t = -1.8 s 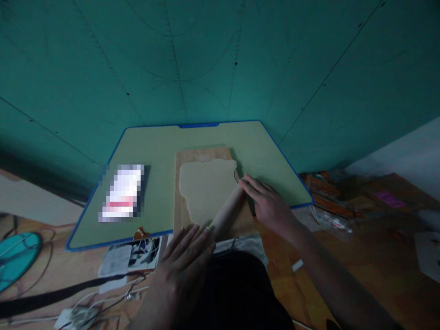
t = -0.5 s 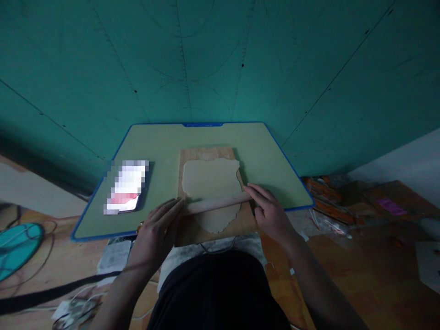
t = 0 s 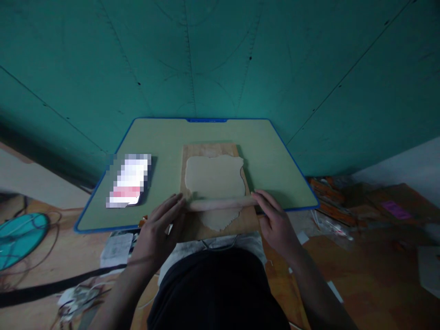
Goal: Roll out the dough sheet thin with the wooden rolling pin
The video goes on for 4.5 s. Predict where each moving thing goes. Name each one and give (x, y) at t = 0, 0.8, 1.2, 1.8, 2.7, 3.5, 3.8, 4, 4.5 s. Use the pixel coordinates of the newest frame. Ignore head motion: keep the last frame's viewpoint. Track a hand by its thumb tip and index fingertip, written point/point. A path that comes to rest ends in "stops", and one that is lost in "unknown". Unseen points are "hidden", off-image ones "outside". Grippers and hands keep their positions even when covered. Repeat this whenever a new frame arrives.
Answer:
left hand: (181, 217)/(189, 200) (191, 206)/(193, 192) stops
right hand: (265, 216)/(250, 192) (260, 227)/(243, 214) (248, 229)/(236, 219) (248, 229)/(238, 219) (249, 229)/(239, 221) (248, 230)/(236, 217) (248, 231)/(236, 218) (251, 231)/(237, 219) (275, 223)/(262, 214)

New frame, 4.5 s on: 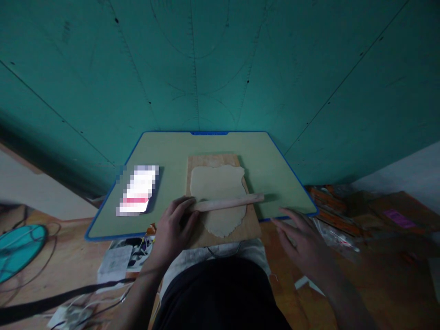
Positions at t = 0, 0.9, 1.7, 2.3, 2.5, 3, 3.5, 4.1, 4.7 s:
wooden rolling pin: (226, 203) (223, 203) (213, 180) (216, 188) (216, 187) (216, 173) (210, 175) (262, 142) (258, 147)
left hand: (195, 212)/(196, 201) (194, 214)/(196, 204) (192, 171)/(193, 176) (204, 190)/(203, 180) (207, 191)/(202, 178) (204, 160)/(202, 161) (178, 151)/(184, 156) (198, 173)/(192, 162) (197, 175)/(194, 163)
right hand: (277, 230)/(264, 221) (259, 207)/(250, 193) (226, 164)/(226, 156) (230, 182)/(226, 175) (228, 187)/(228, 175) (225, 156)/(224, 159) (222, 177)/(223, 171) (263, 141)/(260, 153) (250, 149)/(254, 156)

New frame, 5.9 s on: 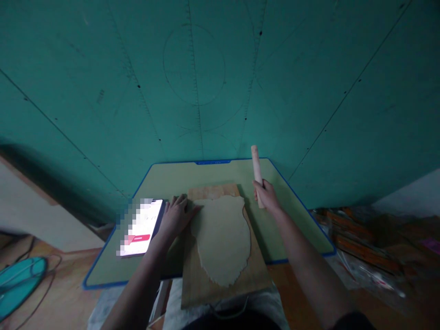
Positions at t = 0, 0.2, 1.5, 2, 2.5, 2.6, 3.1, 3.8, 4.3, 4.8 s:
wooden rolling pin: (258, 177) (258, 178) (252, 179) (238, 183) (237, 184) (237, 184) (238, 184) (239, 184) (239, 181) (210, 221)
left hand: (196, 206)/(191, 203) (196, 206)/(191, 202) (189, 204)/(194, 202) (190, 206)/(196, 203) (191, 205)/(196, 203) (192, 205)/(196, 203) (192, 205)/(195, 202) (199, 207)/(194, 200) (194, 204)/(196, 203) (182, 224)/(185, 216)
right hand: (250, 180)/(255, 186) (251, 180)/(256, 187) (245, 187)/(252, 190) (234, 200)/(246, 196) (235, 199)/(245, 195) (235, 199)/(244, 195) (236, 198)/(246, 195) (236, 201)/(246, 197) (241, 192)/(250, 196) (220, 224)/(221, 218)

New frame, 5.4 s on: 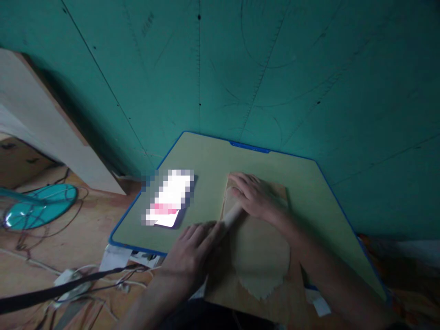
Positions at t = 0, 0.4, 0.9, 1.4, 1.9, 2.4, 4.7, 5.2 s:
wooden rolling pin: (229, 218) (220, 214) (226, 217) (217, 210) (227, 217) (251, 218) (262, 217) (264, 217)
left hand: (213, 245)/(224, 227) (209, 244)/(219, 219) (214, 248)/(229, 226) (206, 240)/(216, 219) (220, 250)/(232, 228) (227, 229)/(240, 216) unknown
right hand: (231, 189)/(226, 179) (215, 175)/(211, 166) (223, 181)/(216, 173) (212, 174)/(205, 165) (233, 189)/(225, 177) (272, 227)/(267, 208) (292, 239)/(290, 233) (294, 238)/(291, 233)

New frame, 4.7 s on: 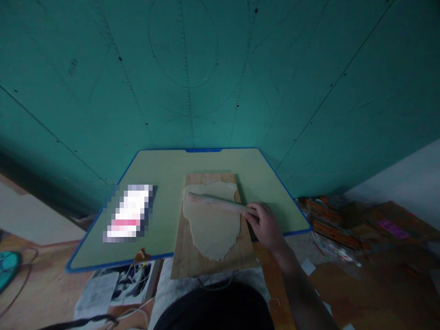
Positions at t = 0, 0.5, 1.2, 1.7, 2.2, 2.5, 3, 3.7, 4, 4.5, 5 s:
wooden rolling pin: (221, 204) (223, 203) (216, 225) (221, 207) (224, 203) (221, 205) (234, 205) (234, 206) (236, 204) (237, 210) (246, 209)
right hand: (245, 211)/(244, 208) (246, 211)/(245, 208) (241, 223)/(238, 217) (232, 196)/(228, 190) (231, 183)/(229, 177) (206, 181)/(208, 181) (222, 176)/(226, 168) (223, 175)/(224, 168) (229, 174)/(230, 169) (218, 181)/(220, 173) (221, 183)/(223, 169)

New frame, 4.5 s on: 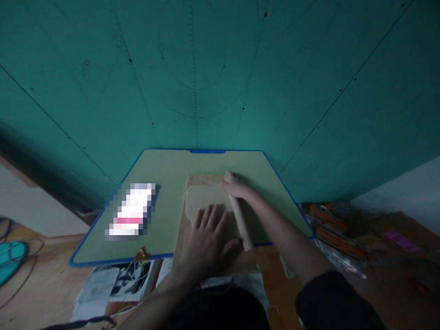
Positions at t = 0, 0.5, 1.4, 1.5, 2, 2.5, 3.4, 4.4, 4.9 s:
wooden rolling pin: (239, 214) (248, 212) (249, 211) (249, 211) (227, 209) (230, 208) (227, 205) (177, 189) (179, 198)
left hand: (239, 243)/(234, 216) (239, 250)/(228, 216) (195, 229)/(192, 210) (196, 229)/(192, 210) (209, 225)/(207, 207) (229, 228)/(237, 204) (223, 220)/(224, 202) (175, 216)/(184, 204) (176, 220)/(183, 212)
right hand: (221, 183)/(223, 175) (224, 184)/(226, 171) (234, 179)/(232, 171) (236, 179)/(233, 171) (234, 180)/(227, 173) (235, 182)/(234, 173) (227, 180)/(227, 170) (245, 191)/(237, 187) (245, 193)/(237, 189)

